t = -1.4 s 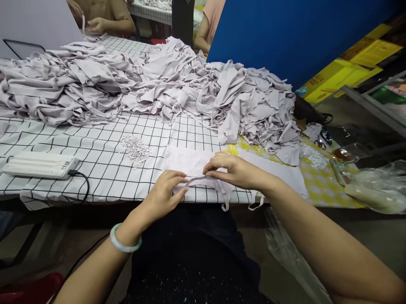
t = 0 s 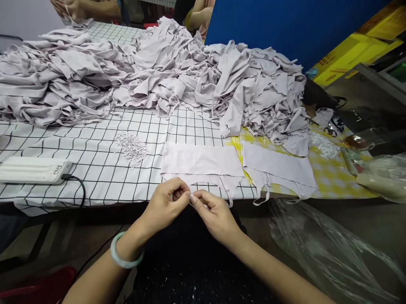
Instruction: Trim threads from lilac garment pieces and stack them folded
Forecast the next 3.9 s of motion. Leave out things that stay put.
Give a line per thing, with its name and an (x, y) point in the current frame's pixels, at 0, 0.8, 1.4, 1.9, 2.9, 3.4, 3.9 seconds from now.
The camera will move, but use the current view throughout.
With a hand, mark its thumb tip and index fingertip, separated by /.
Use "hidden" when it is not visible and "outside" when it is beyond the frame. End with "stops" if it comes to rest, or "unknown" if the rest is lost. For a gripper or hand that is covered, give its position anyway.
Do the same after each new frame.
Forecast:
lilac camisole with straps: (202, 164) (202, 153) (201, 153) (201, 153) (206, 157) (361, 185) (293, 160)
left hand: (189, 190)/(187, 197) (185, 165)/(188, 169) (185, 164)/(187, 168) (186, 164)/(188, 169) (165, 147)/(162, 148) (275, 153)/(255, 148) (249, 145)/(247, 140)
right hand: (191, 195)/(189, 201) (193, 167)/(190, 170) (191, 166)/(190, 171) (188, 165)/(189, 171) (230, 149)/(234, 152) outside (314, 156)/(314, 155)

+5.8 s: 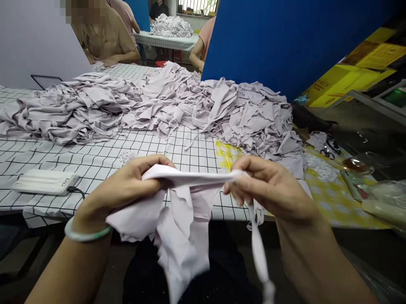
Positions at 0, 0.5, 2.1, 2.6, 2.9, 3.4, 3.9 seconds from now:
lilac camisole with straps: (181, 211) (177, 196) (195, 179) (179, 123) (184, 163) (186, 181) (189, 185)
left hand: (163, 190)/(171, 176) (159, 183)/(166, 170) (187, 162)/(192, 126) (204, 215)/(209, 187) unknown
right hand: (236, 178)/(233, 181) (190, 197)/(184, 185) (193, 200)/(184, 186) (179, 173)/(161, 169) unknown

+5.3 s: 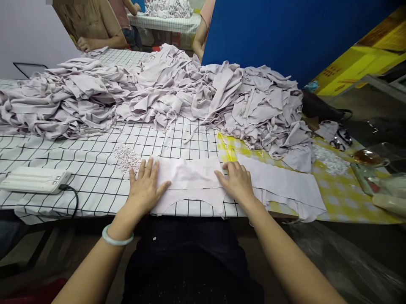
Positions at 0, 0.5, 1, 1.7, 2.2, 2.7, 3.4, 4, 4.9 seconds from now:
lilac camisole with straps: (190, 180) (196, 177) (186, 178) (187, 180) (187, 180) (187, 178) (181, 174) (179, 172) (179, 170)
left hand: (167, 177)/(158, 158) (180, 180)/(177, 163) (221, 214)/(230, 212) (251, 191)/(249, 197) (230, 195)/(233, 196) (223, 198)/(223, 202) (198, 183)/(203, 183) (198, 178)/(201, 181) (198, 176)/(201, 181)
right hand: (221, 167)/(226, 167) (232, 182)/(234, 186) (237, 229)/(235, 225) (264, 186)/(256, 187) (247, 191)/(238, 198) (228, 205)/(224, 209) (207, 182)/(207, 188) (203, 182)/(203, 188) (203, 180)/(200, 184)

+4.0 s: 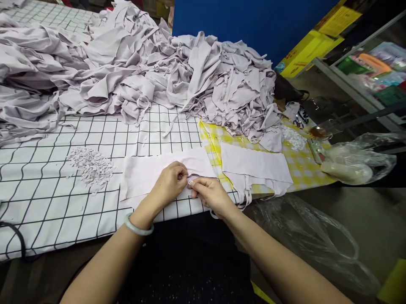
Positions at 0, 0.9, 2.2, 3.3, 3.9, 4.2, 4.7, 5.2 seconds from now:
lilac camisole with straps: (162, 173) (161, 172) (172, 189) (163, 192) (162, 187) (161, 190) (164, 191) (170, 178)
left hand: (184, 176)/(188, 179) (184, 174)/(188, 179) (135, 219)/(150, 216) (152, 230)/(158, 223) (169, 221)/(174, 223) (147, 213)/(156, 216) (157, 218)/(158, 221) (148, 198)/(155, 193)
right hand: (190, 181)/(190, 187) (190, 179)/(188, 183) (146, 245)/(143, 243) (186, 222)/(186, 222) (168, 198)/(160, 207) (164, 210)/(158, 223) (156, 221)/(160, 230) (156, 202)/(156, 211)

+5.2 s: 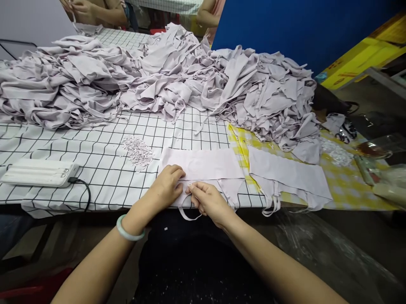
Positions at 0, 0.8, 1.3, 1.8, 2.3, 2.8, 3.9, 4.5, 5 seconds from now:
left hand: (179, 182)/(186, 178) (178, 170)/(184, 175) stops
right hand: (189, 185)/(187, 193) (183, 176)/(182, 180) (184, 176)/(183, 180) (183, 176)/(183, 180) (185, 175)/(184, 179) (184, 176)/(184, 181) (189, 177)/(189, 180) (186, 178)/(188, 183) (189, 174)/(189, 178)

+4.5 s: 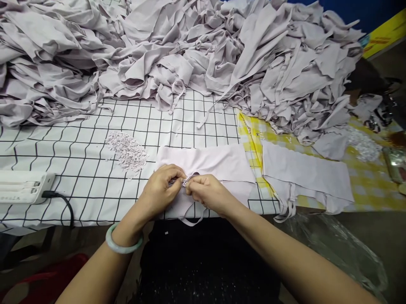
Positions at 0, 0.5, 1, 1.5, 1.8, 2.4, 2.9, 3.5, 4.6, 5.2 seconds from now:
lilac camisole with straps: (204, 166) (204, 166) (208, 177) (206, 174) (210, 174) (374, 199) (311, 170) (331, 178) stops
left hand: (180, 178)/(187, 183) (181, 178)/(187, 182) (181, 184)/(190, 182) (164, 154)/(156, 151) (165, 160)/(159, 163) (322, 165)/(308, 151) (271, 147)/(273, 139) (286, 220)/(286, 220) (295, 172)/(293, 150) (248, 151)/(244, 140)
right hand: (187, 187)/(189, 194) (190, 182)/(191, 188) (200, 234)/(192, 233) (247, 156)/(249, 160) (245, 154)/(251, 158) outside (354, 171)/(351, 166) (316, 164)/(311, 145) (336, 162)/(331, 148) (238, 98)/(222, 92)

